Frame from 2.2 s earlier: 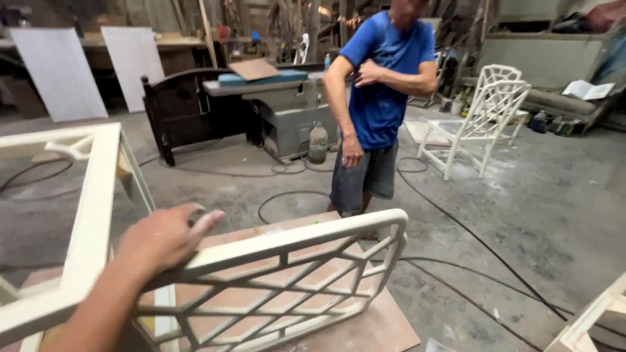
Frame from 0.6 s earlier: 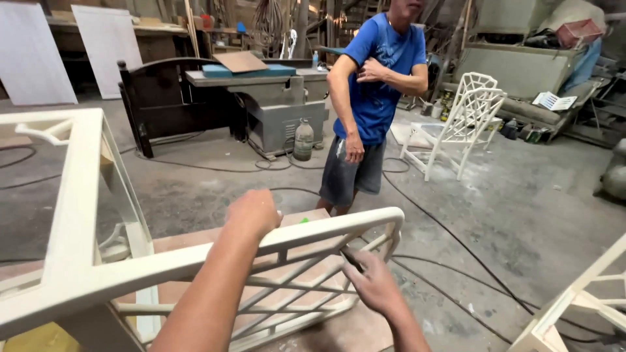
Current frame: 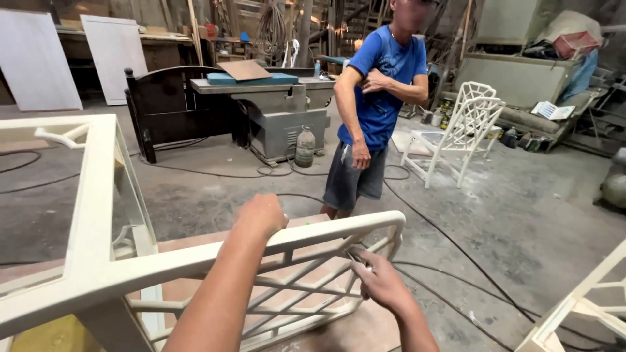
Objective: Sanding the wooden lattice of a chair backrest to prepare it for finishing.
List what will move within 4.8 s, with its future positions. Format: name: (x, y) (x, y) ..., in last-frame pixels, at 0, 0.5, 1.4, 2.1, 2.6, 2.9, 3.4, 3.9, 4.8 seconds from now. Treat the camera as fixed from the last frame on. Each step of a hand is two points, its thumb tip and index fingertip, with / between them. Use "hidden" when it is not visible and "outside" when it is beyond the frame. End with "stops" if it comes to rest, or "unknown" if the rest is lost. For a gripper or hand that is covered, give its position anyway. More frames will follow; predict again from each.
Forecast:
folded gray sandpaper: (357, 257) (363, 264) (357, 264) (347, 270) (359, 263) (359, 259) (354, 259) (347, 266) (376, 242)
right hand: (354, 263)/(343, 254) (355, 267)/(355, 250) (350, 264)/(352, 247) (335, 275)/(347, 253) (356, 271)/(353, 248) (352, 263)/(352, 248) (348, 264)/(343, 250) (336, 268)/(343, 248) (388, 258)/(368, 239)

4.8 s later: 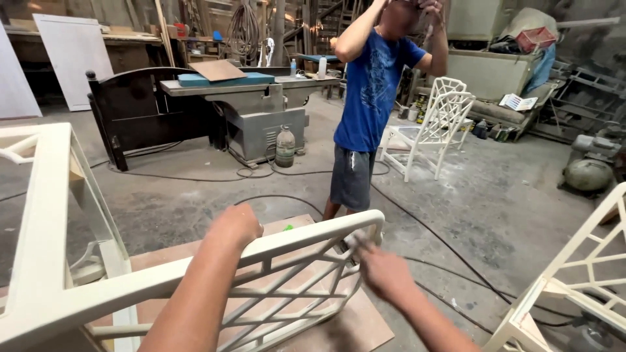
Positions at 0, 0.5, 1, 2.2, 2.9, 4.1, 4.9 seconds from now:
right hand: (368, 257)/(349, 239) (362, 257)/(361, 261) (354, 271)/(342, 251) (358, 278)/(344, 254) (370, 271)/(350, 240) (368, 273)/(357, 242) (362, 275)/(344, 259)

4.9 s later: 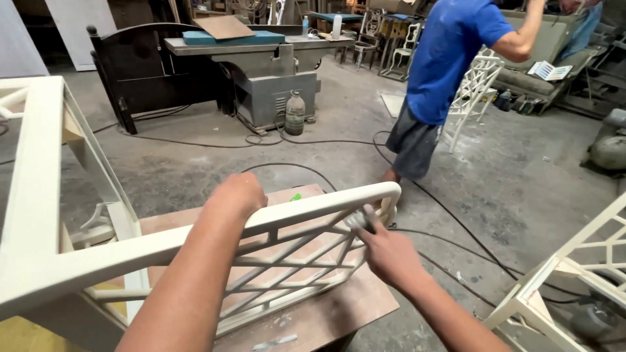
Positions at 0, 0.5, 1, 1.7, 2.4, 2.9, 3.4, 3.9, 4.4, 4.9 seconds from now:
folded gray sandpaper: (360, 221) (359, 225) (360, 224) (358, 221) (360, 223) (375, 217) (385, 217) (351, 236) (351, 241) (375, 287)
right hand: (374, 248)/(356, 231) (374, 249)/(358, 232) (373, 248)/(359, 233) (358, 232)/(357, 232) (365, 241)/(358, 233) (372, 241)/(372, 226) (383, 234)/(375, 211) (343, 243)/(351, 218) (344, 251)/(353, 224) (372, 297)/(381, 290)

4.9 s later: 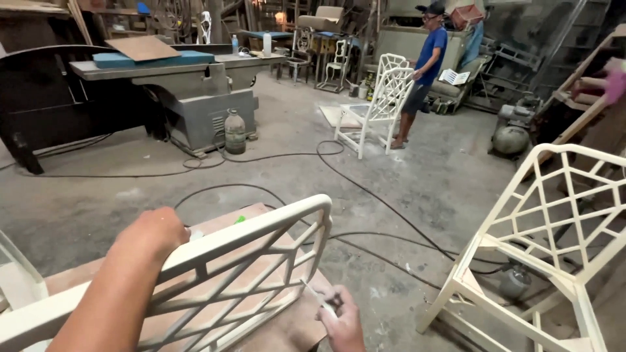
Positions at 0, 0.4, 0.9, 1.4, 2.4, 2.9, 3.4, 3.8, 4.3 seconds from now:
folded gray sandpaper: (321, 300) (336, 304) (319, 317) (309, 257) (294, 250) (299, 241) (299, 257) (288, 261) (294, 258)
left hand: (178, 234)/(173, 242) (174, 236)/(172, 243) (174, 237)/(173, 240) (177, 240)/(175, 240) (171, 243)/(174, 246) (174, 241)/(173, 244) (174, 240)/(169, 247) (176, 241)/(166, 251) (180, 240)/(163, 253)
right hand: (320, 312)/(327, 302) (335, 297)/(339, 296) (308, 309)/(314, 315) (304, 258)/(300, 241) (299, 256)/(283, 250) (301, 251)/(290, 237) (300, 265)/(291, 244) (283, 271)/(290, 244) (293, 260)/(285, 245)

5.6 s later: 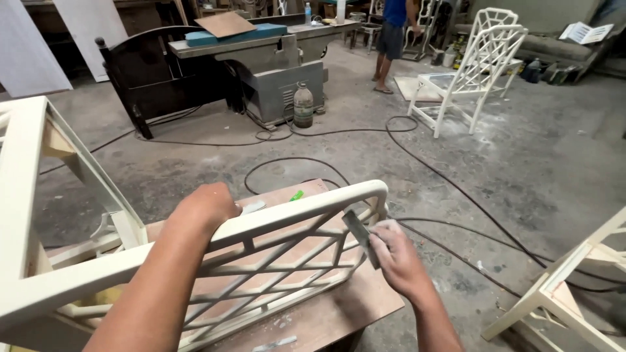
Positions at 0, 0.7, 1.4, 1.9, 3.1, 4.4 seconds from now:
folded gray sandpaper: (361, 238) (347, 222) (345, 226) (347, 224) (361, 234) (365, 232)
left hand: (235, 209)/(225, 214) (239, 209)/(236, 202) (236, 204)/(239, 204) (232, 208)/(240, 205) (231, 213)/(234, 211) (237, 213)/(232, 216)
right hand: (371, 235)/(363, 244) (347, 231)/(346, 232) (349, 235)/(348, 236) (345, 230)/(343, 226) (361, 250)/(347, 220) (363, 238)/(354, 222)

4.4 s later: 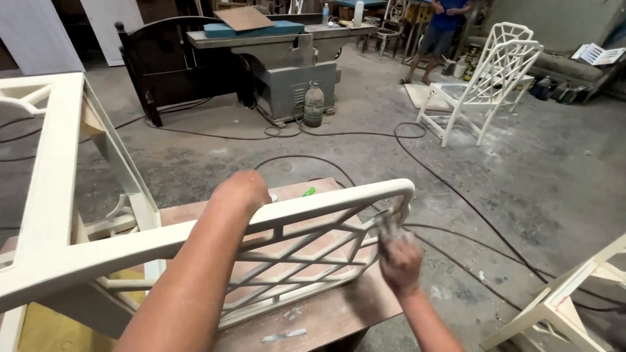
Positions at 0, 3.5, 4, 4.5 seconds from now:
folded gray sandpaper: (386, 231) hidden hidden (424, 273)
left hand: (263, 203)/(257, 206) (231, 191)/(235, 182) (234, 193)/(235, 182) (240, 190)/(239, 189)

